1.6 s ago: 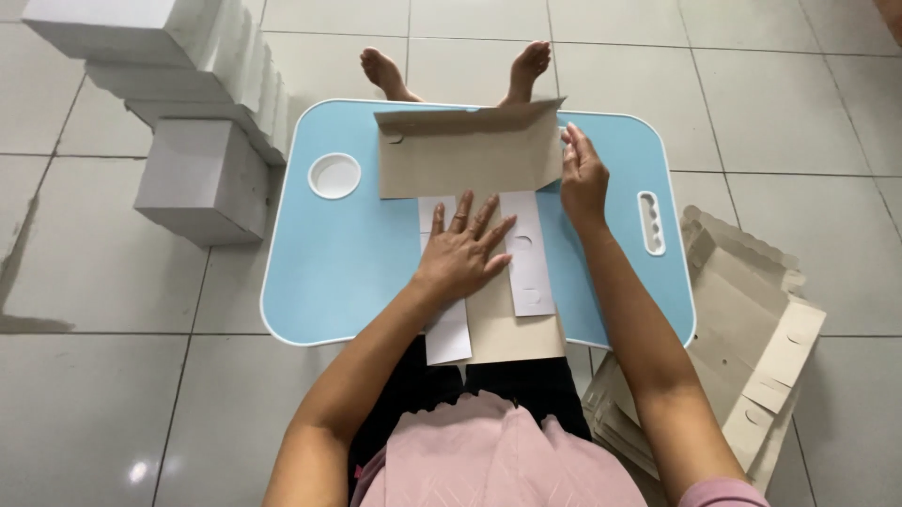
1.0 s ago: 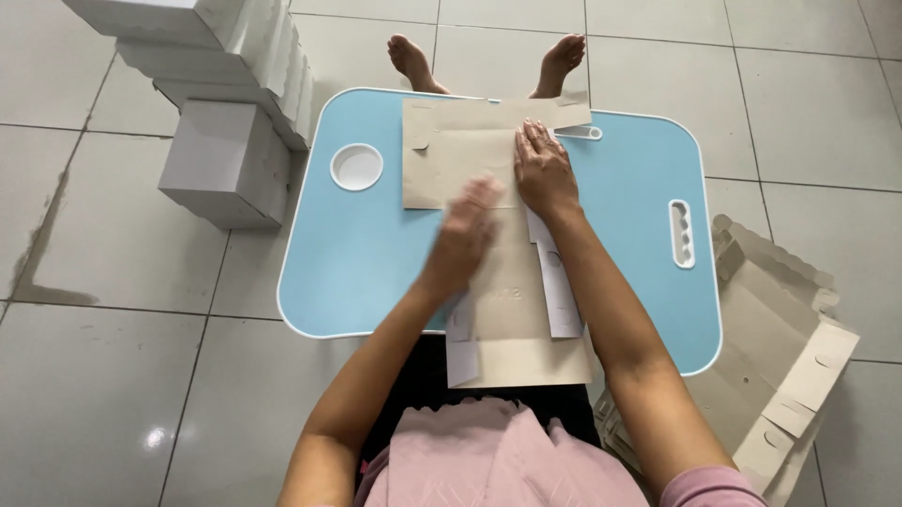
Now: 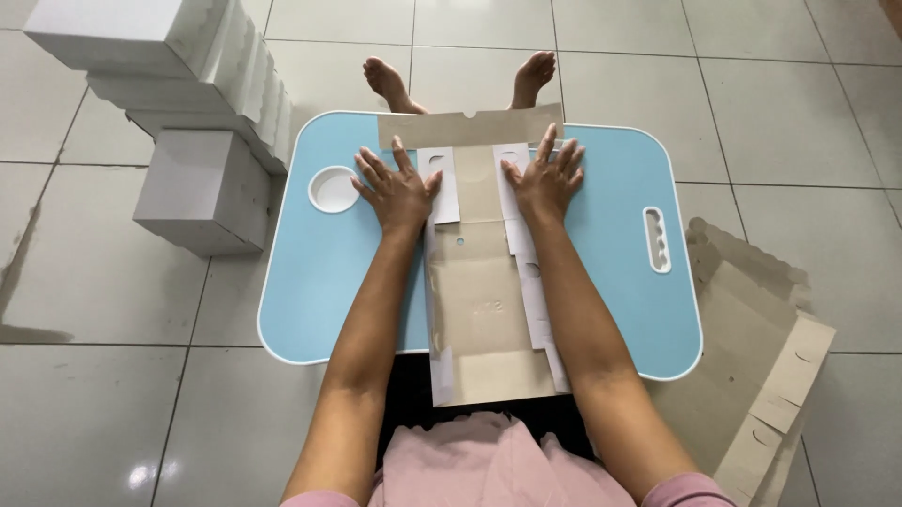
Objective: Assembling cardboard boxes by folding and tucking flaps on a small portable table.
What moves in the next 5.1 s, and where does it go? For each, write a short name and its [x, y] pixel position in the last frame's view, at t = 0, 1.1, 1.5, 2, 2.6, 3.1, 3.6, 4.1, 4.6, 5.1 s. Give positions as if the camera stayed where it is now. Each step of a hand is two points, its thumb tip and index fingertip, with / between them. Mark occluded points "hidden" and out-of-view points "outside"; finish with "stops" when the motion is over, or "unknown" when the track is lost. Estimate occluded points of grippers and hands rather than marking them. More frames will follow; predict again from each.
white and brown folding cardboard box: [482, 251] [481, 250] [483, 245] [480, 247] [474, 229] [478, 224] [474, 213] [471, 203] [461, 206] [445, 205]
left hand: [439, 174]/[392, 141] [454, 161]/[439, 127] [413, 156]/[408, 129] [441, 338]/[426, 284] [451, 325]/[427, 280] [436, 348]/[434, 326] [436, 318]/[434, 303] [406, 288]/[400, 298] [507, 337]/[495, 310] [484, 312]/[480, 287]
right hand: [503, 161]/[555, 127] [486, 158]/[504, 126] [523, 151]/[532, 127] [529, 340]/[535, 288] [515, 340]/[532, 288] [531, 354]/[535, 328] [526, 317]/[527, 310] [533, 263]/[551, 281] [511, 277]/[524, 290] [505, 293]/[499, 280]

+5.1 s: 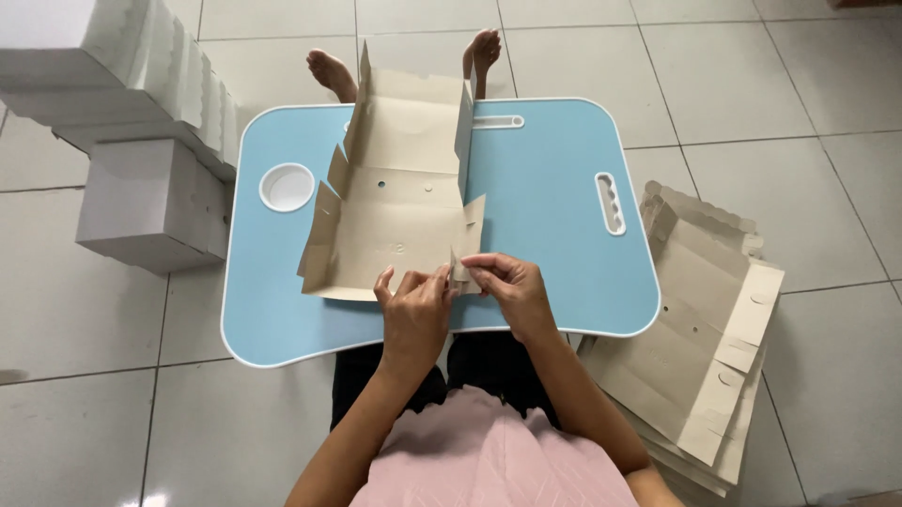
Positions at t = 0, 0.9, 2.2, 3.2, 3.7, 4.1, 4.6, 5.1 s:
white and brown folding cardboard box: [402, 190] [410, 188] [449, 190] [441, 188] [421, 189] [418, 174] [419, 165] [422, 161]
left hand: [452, 292]/[446, 268] [461, 293]/[470, 272] [439, 288]/[428, 264] [413, 282]/[394, 265] [433, 167]/[430, 155] [453, 145]/[471, 127] [475, 182]/[476, 170] [472, 188]/[481, 174]
right hand: [470, 271]/[463, 259] [469, 263]/[456, 254] [457, 299]/[455, 282] [421, 311]/[412, 305] [505, 190]/[524, 218] [488, 181]/[509, 201] [491, 171]/[496, 188] [495, 166]/[495, 180]

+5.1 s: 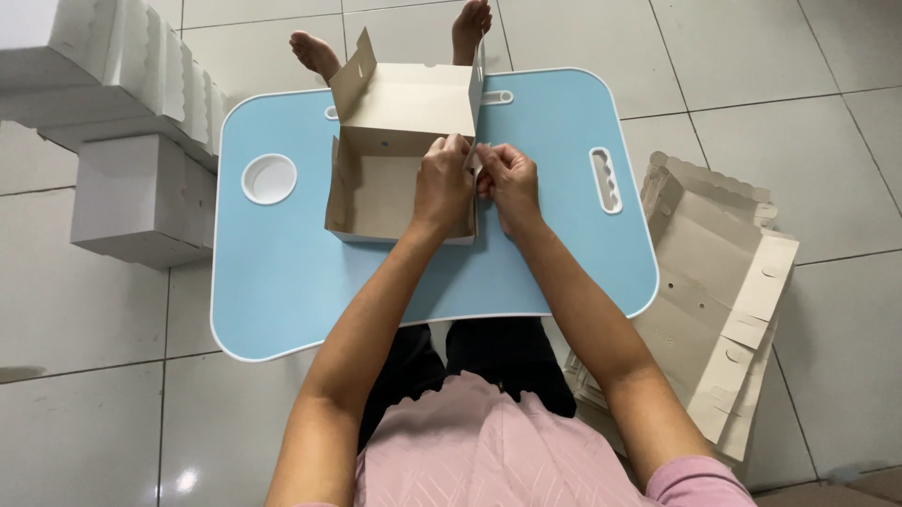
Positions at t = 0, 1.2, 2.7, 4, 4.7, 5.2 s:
white and brown folding cardboard box: [403, 145] [418, 148] [418, 143] [384, 125] [370, 140] [348, 131]
left hand: [456, 171]/[465, 156] [342, 171]/[330, 151] [348, 166]/[331, 153] [327, 118]/[317, 121] [463, 182]/[405, 134] [356, 116]/[364, 114]
right hand: [479, 147]/[480, 162] [347, 165]/[353, 161] [366, 188]/[356, 165] [443, 91]/[445, 87] [408, 158]/[461, 90] [402, 170]/[416, 116]

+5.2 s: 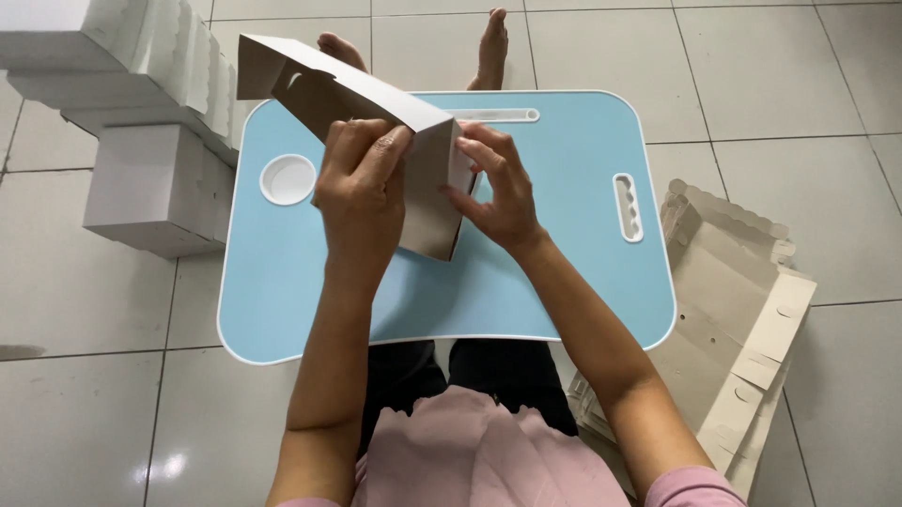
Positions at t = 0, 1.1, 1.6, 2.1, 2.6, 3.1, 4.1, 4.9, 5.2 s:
white and brown folding cardboard box: [388, 148] [379, 168] [377, 161] [378, 152] [371, 160] [378, 167] [450, 193] stops
left hand: [401, 136]/[410, 135] [461, 168]/[463, 169] [461, 166]/[460, 171] [447, 166]/[445, 165] [456, 168]/[458, 165] [454, 182]/[463, 167] [431, 209]/[341, 135] [383, 200]/[378, 194] [386, 200]/[378, 198]
right hand: [438, 190]/[458, 138] [476, 154]/[472, 155] [473, 158]/[472, 158] [465, 164]/[465, 159] [466, 166]/[472, 160] [460, 173]/[478, 154] [378, 169]/[405, 182] [396, 200]/[400, 198] [406, 202]/[411, 204]

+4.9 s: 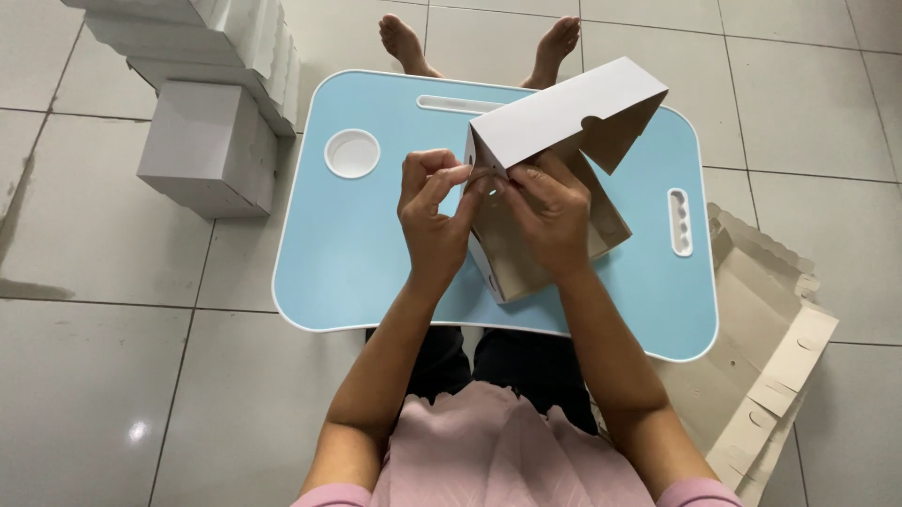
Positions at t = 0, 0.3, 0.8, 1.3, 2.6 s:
white and brown folding cardboard box: [557, 180] [558, 182] [559, 178] [548, 179] [507, 192]
left hand: [485, 176]/[482, 170] [489, 176]/[483, 172] [482, 184]/[482, 181] [469, 205]/[440, 141] [451, 159]/[442, 109]
right hand: [495, 178]/[500, 177] [505, 181]/[508, 183] [485, 177]/[487, 159] [631, 187]/[644, 187] [564, 200]/[583, 144]

